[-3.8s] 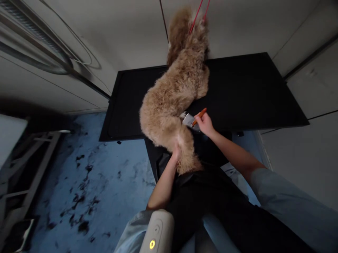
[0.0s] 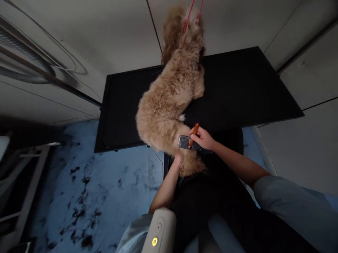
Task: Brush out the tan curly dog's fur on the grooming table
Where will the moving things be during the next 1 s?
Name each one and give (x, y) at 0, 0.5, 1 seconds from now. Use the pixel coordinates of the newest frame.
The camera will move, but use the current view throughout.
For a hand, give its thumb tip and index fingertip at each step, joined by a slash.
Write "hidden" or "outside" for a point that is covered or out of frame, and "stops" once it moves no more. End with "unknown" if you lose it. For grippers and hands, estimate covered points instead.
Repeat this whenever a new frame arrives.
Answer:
slicker brush with orange handle: (191, 139) (198, 117) (194, 132)
right hand: (193, 127)/(192, 126) (196, 120)/(197, 120) (194, 126)/(195, 125)

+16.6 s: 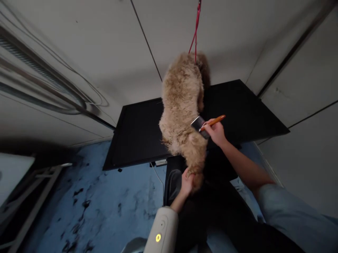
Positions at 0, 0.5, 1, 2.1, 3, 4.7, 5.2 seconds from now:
slicker brush with orange handle: (205, 125) (197, 112) (181, 141) (188, 139) (212, 158) (182, 154) (162, 136)
tan curly dog: (183, 105) (175, 111) (177, 111) (174, 89) (188, 111) hidden hidden
left hand: (194, 172)/(193, 166) (192, 176)/(191, 172) (194, 177)/(192, 168) (173, 127)/(170, 131) unknown
right hand: (197, 129)/(200, 128) (193, 125)/(195, 124) (180, 127)/(183, 123) (181, 133)/(185, 138) (202, 150)/(206, 154) (186, 159)/(185, 154) (171, 142)/(168, 140)

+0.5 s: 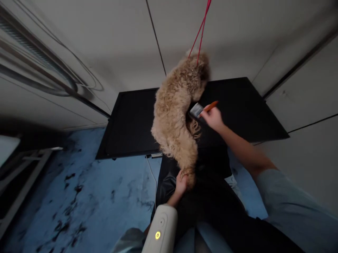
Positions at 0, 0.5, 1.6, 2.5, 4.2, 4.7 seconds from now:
slicker brush with orange handle: (201, 110) (181, 138) (188, 137) (212, 159) (183, 153) (163, 132)
tan curly dog: (177, 105) (179, 106) (178, 82) (193, 107) hidden hidden
left hand: (189, 173)/(187, 169) (190, 174)/(189, 165) (174, 122)/(170, 125) unknown
right hand: (196, 124)/(198, 122) (182, 123)/(186, 120) (182, 129)/(185, 135) (203, 150)/(206, 154) (187, 159)/(186, 153) (172, 139)/(168, 136)

